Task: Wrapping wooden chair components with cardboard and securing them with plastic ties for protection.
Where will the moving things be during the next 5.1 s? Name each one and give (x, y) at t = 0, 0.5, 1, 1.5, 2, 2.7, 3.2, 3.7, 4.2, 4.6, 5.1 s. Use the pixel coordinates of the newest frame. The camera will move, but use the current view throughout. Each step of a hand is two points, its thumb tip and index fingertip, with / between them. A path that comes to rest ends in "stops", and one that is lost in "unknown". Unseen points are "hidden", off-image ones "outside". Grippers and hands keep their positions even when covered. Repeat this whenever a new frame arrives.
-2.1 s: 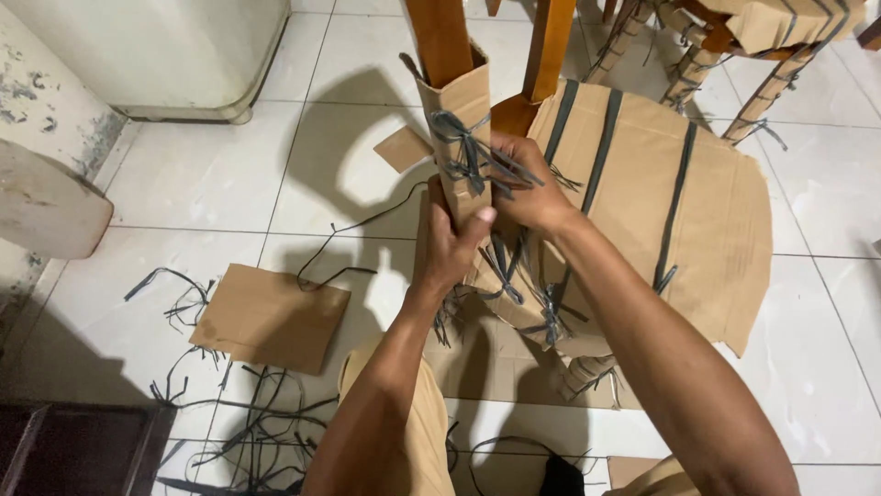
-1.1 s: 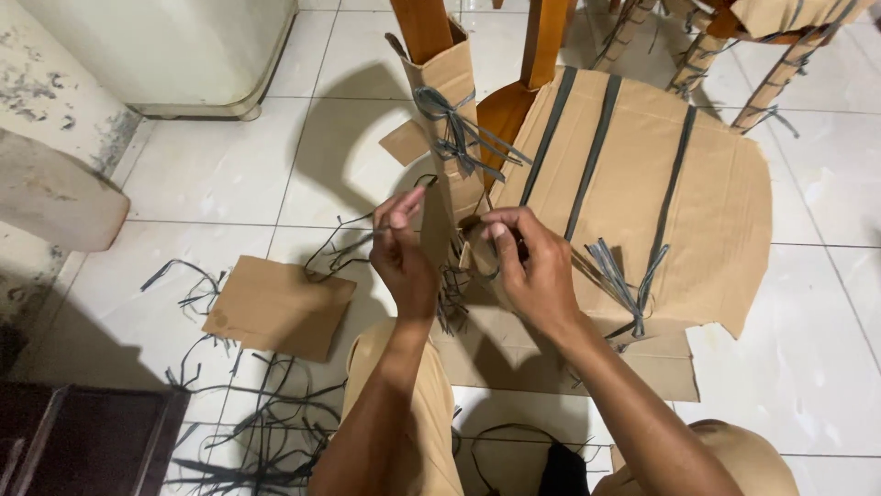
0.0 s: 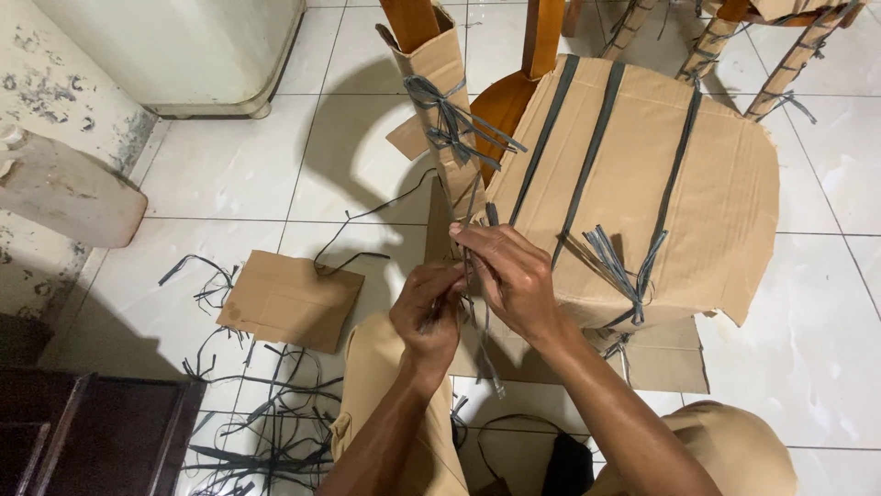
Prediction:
grey plastic tie strip: (469, 259) (459, 258) (458, 260) (456, 236) (462, 224) (452, 204) (452, 183) (468, 186) (457, 181) (448, 186) (450, 185)
left hand: (461, 277)/(461, 267) (447, 289)/(448, 284) (455, 306)/(460, 273) (437, 203)/(471, 193) (450, 222)/(464, 212) (405, 209)/(411, 207) (426, 159)/(426, 152) (420, 170)/(474, 153) (474, 155)/(464, 162) (449, 150)/(445, 145) (461, 134)/(450, 135)
right hand: (473, 242)/(451, 238) (466, 257)/(458, 256) (456, 266)/(456, 267) (470, 256)/(454, 247) (477, 260)/(453, 248) (514, 229)/(494, 223) (488, 259)/(465, 269) (537, 130)/(531, 123) (500, 122)/(510, 108) (474, 176)/(460, 162) (463, 161)/(457, 164)

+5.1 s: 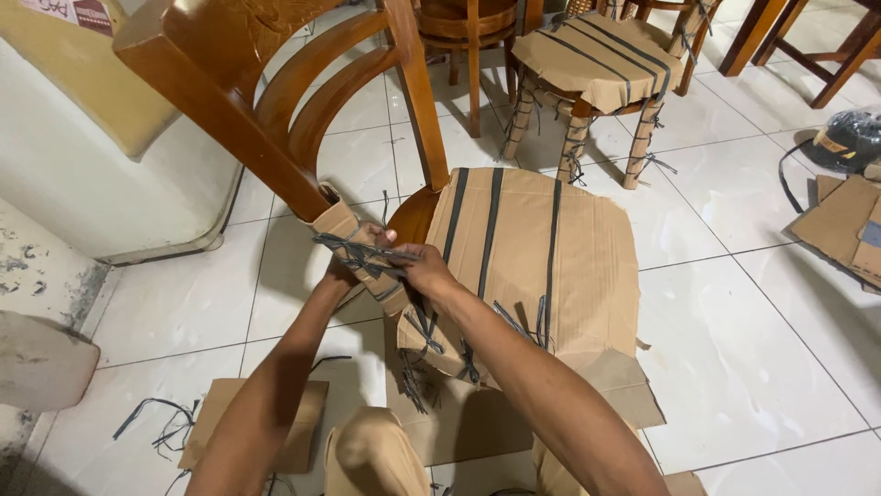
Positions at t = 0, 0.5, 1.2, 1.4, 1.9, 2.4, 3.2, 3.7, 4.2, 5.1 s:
grey plastic tie strip: (387, 280) (394, 269) (394, 254) (393, 254) (389, 266) (382, 277) (375, 266) (386, 266) (397, 256) (399, 292)
left hand: (389, 235)/(381, 236) (417, 220)/(408, 221) (413, 224)/(405, 227) (412, 218)/(404, 222) (367, 243)/(370, 246) (346, 264)/(356, 251) (351, 221)/(350, 220) (410, 227)/(410, 228) (422, 234)/(420, 237) (392, 302)/(389, 302)
right hand: (390, 260)/(386, 263) (408, 247)/(391, 249) (398, 250)/(383, 254) (396, 250)/(378, 254) (392, 246)/(375, 253) (396, 248)/(380, 253) (397, 248)/(383, 247) (393, 249)/(389, 253) (393, 251)/(390, 253) (426, 270)/(411, 281)

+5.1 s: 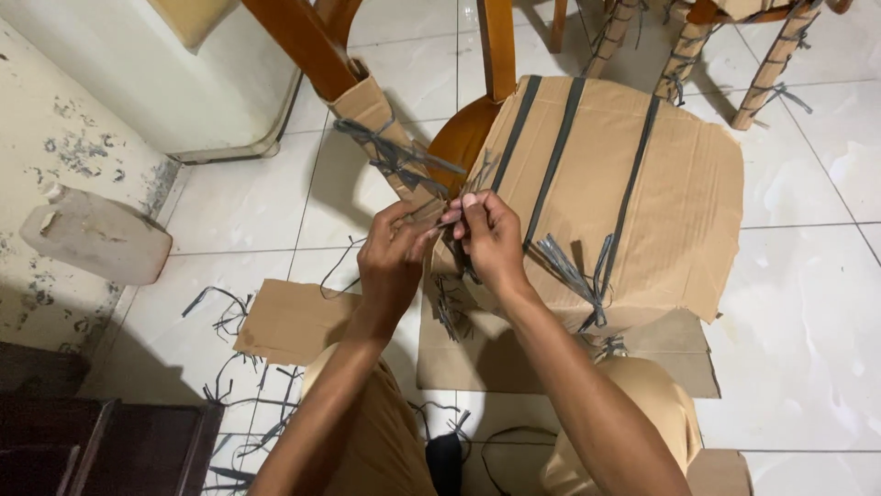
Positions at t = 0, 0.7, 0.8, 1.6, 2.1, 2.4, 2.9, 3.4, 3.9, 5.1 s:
grey plastic tie strip: (440, 218) (442, 229) (427, 216) (421, 214) (418, 212) (429, 208) (429, 208) (422, 201) stops
left hand: (432, 227)/(429, 227) (445, 233)/(438, 223) (432, 229)/(434, 221) (405, 239)/(403, 241) (448, 244)/(445, 258) (411, 217)/(424, 219) (421, 211)/(425, 225) (399, 210)/(403, 215) (371, 201)/(383, 206) (379, 202)/(390, 207)
right hand: (471, 197)/(454, 207) (479, 214)/(464, 201) (505, 193)/(484, 174) (442, 210)/(429, 210) (430, 243)/(415, 215) (430, 221)/(427, 226) (444, 217)/(430, 214) (447, 197)/(442, 199) (462, 186)/(455, 192) (453, 188)/(446, 191)

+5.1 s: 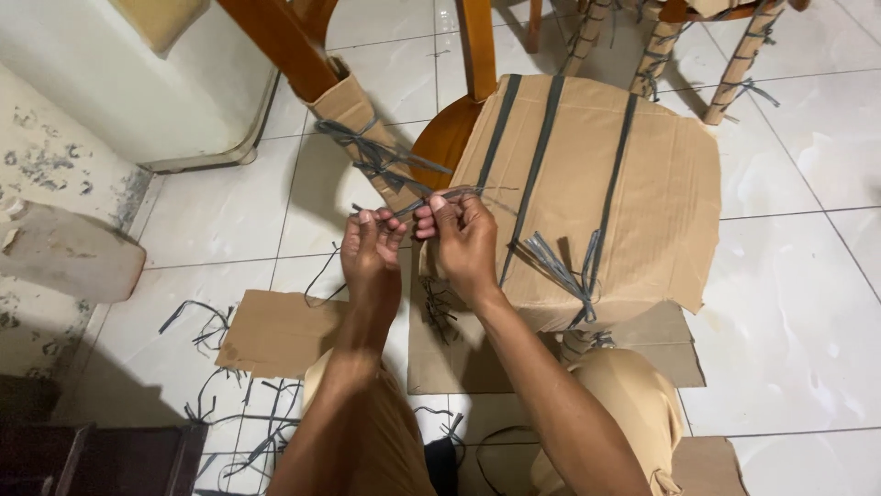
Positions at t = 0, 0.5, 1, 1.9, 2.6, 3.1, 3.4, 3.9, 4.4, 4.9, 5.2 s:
left hand: (362, 212)/(374, 216) (416, 224)/(413, 206) (410, 216)/(413, 215) (411, 215)/(415, 215) (408, 231)/(403, 242) (406, 248)/(404, 261) (399, 233)/(401, 248) (399, 236)/(403, 219) (409, 228)/(405, 227) (409, 209)/(409, 218) (407, 209)/(410, 219)
right hand: (438, 196)/(431, 198) (438, 195)/(432, 194) (474, 181)/(465, 174) (414, 213)/(413, 210) (428, 207)/(424, 212) (412, 217)/(407, 218) (403, 232)/(397, 231) (411, 233)/(401, 230) (414, 215)/(413, 212) (414, 216)/(414, 217) (413, 218)/(411, 220)

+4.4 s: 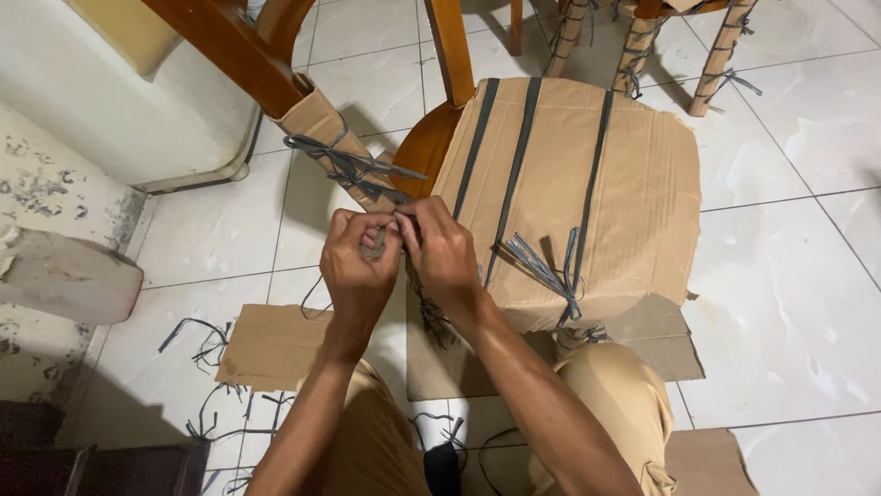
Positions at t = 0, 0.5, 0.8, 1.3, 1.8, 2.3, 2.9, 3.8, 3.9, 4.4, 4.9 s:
left hand: (396, 228)/(392, 227) (395, 209)/(396, 218) (393, 209)/(396, 219) (369, 220)/(374, 220) (374, 324)/(374, 314) (406, 353)/(405, 343) (431, 359)/(433, 353) (425, 355)/(430, 352) (423, 358)/(423, 350) (401, 361)/(401, 351) (363, 434)/(350, 413)
right hand: (400, 214)/(399, 211) (399, 215)/(399, 216) (398, 217)/(396, 219) (426, 214)/(426, 213) (429, 467)/(419, 428) outside/(464, 455) outside/(491, 479) (457, 481)/(462, 482) (446, 474)/(452, 481) (433, 473)/(445, 480) (433, 472)/(442, 480)

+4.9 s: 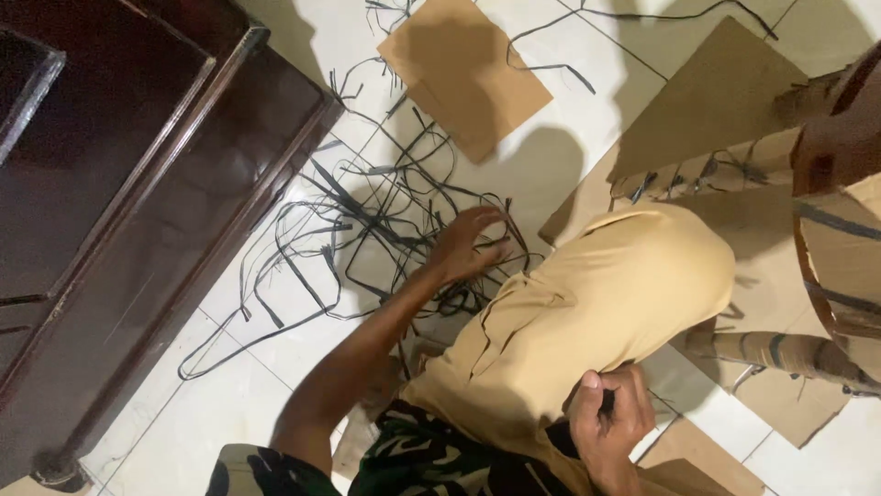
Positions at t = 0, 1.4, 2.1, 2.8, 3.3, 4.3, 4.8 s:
tangled bunch of dark plastic ties: (369, 231) (358, 224) (347, 210) (346, 224) (346, 224) hidden hidden
black-handled scissors: (441, 282) (441, 282) (441, 282) (454, 254) (474, 277) hidden hidden
left hand: (504, 249)/(504, 219) (462, 258)/(470, 257) (399, 246)/(391, 251) (450, 272)/(437, 252) (427, 276)/(415, 254) (838, 170)/(863, 155) unknown
right hand: (592, 374)/(594, 387) (631, 399)/(620, 400) (622, 400)/(609, 405) (616, 408)/(601, 415) (599, 402)/(597, 423) outside unknown

